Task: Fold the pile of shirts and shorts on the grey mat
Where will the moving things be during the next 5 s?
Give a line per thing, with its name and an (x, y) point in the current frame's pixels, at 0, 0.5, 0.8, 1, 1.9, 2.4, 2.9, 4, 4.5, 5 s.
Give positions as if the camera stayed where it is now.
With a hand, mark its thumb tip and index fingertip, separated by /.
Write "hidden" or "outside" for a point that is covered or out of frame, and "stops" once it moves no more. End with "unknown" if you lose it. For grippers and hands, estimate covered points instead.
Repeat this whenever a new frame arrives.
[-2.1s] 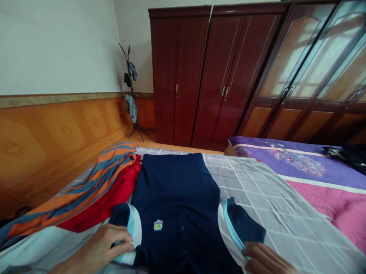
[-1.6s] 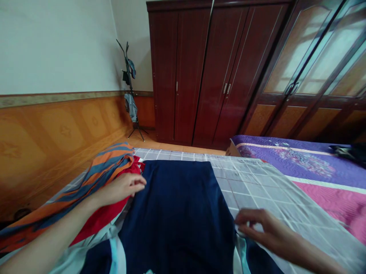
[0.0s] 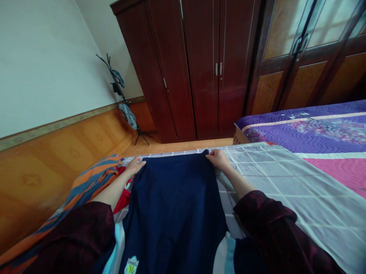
navy polo shirt with white and light blue sleeve stripes: (176, 217) (179, 215) (180, 215) (179, 214) (181, 209) (179, 208) (181, 208) (180, 220) (168, 227) (159, 240)
left hand: (147, 163)/(143, 164) (139, 175)/(136, 177) unknown
right hand: (207, 157)/(209, 159) (209, 161)/(211, 164) (208, 157)/(210, 161) (209, 157)/(209, 158) (214, 156)/(212, 151) (210, 152)/(208, 150) unknown

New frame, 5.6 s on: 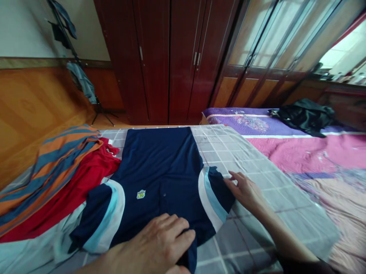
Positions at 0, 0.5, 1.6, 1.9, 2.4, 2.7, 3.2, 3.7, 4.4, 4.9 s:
left hand: outside/(194, 237) (220, 243)/(216, 229) (213, 226)/(213, 220) (213, 225)/(212, 223) (211, 224)/(212, 225) (211, 224)/(212, 226) (214, 230)/(213, 229) (212, 227)/(221, 227) (203, 248)/(213, 221) (185, 244)/(185, 228)
right hand: (225, 179)/(226, 174) (230, 177)/(230, 182) (223, 173)/(225, 177) (223, 180)/(226, 180) (231, 180)/(231, 186) (232, 183)/(228, 180) (233, 190)/(231, 185) (238, 183)/(234, 177) (231, 179)/(228, 178) (236, 174)/(233, 175)

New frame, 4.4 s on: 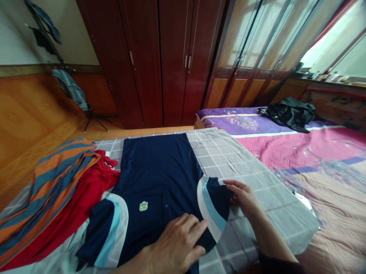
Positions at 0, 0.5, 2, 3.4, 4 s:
navy polo shirt with white and light blue sleeve stripes: (160, 190) (164, 189) (165, 182) (165, 179) (164, 178)
left hand: (203, 253)/(210, 227) (187, 250)/(186, 236) (180, 213)/(192, 206) (172, 199)/(177, 200) (173, 199)/(182, 198)
right hand: (225, 184)/(223, 182) (229, 180)/(227, 180) (198, 151)/(194, 149) (201, 173)/(198, 172) (205, 170)/(200, 171)

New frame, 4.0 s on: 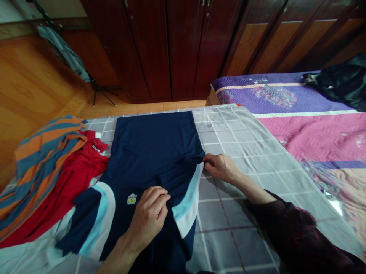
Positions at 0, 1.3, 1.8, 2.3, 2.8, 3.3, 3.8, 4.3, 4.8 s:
navy polo shirt with white and light blue sleeve stripes: (156, 171) (159, 175) (162, 173) (157, 178) (162, 174) (159, 176) (164, 169) (165, 165) (164, 165)
left hand: (162, 200)/(173, 198) (199, 242)/(193, 246) (206, 251)/(197, 241) (93, 215)/(97, 211) (71, 240)/(72, 247) (94, 176)/(103, 168) (106, 158)/(106, 156) (111, 160)/(107, 161) (101, 162)/(105, 160)
right hand: (209, 163)/(203, 163) (206, 169)/(205, 174) (192, 186)/(183, 170) (172, 202)/(156, 184) (117, 226)/(109, 200) stops

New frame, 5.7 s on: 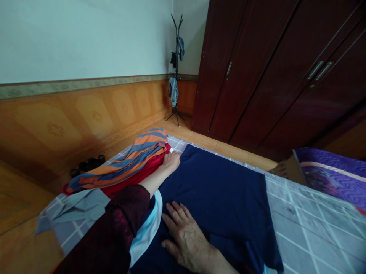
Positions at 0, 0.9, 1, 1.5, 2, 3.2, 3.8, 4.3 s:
navy polo shirt with white and light blue sleeve stripes: (213, 218) (213, 223) (213, 223) (210, 225) (211, 228) (207, 223) stops
left hand: (178, 158)/(178, 158) (158, 181)/(158, 174) (142, 195)/(141, 191) (132, 220)/(132, 219) (147, 235)/(160, 224) (142, 266)/(150, 267) (144, 268)/(152, 270) (144, 268)/(157, 262)
right hand: (162, 246)/(161, 216) (163, 245)/(160, 217) (163, 246)/(159, 219) (160, 256)/(156, 224) (169, 229)/(164, 212) (171, 198)/(172, 194) (180, 199)/(183, 198) (180, 210)/(184, 191)

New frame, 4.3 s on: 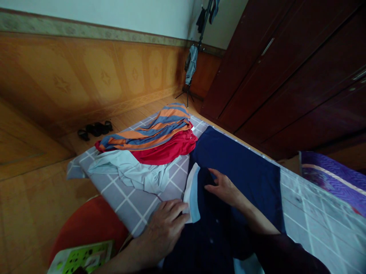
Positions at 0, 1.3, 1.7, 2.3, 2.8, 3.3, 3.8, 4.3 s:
left hand: (181, 221)/(191, 219) (182, 222)/(192, 219) (183, 224)/(193, 218) (167, 241)/(191, 238) (161, 258)/(184, 265) (166, 252)/(178, 265) (201, 208)/(213, 199) (206, 171)/(209, 167)
right hand: (206, 184)/(208, 169) (221, 196)/(219, 195) (186, 195)/(186, 175) (219, 218)/(213, 200) outside outside outside outside/(255, 260)

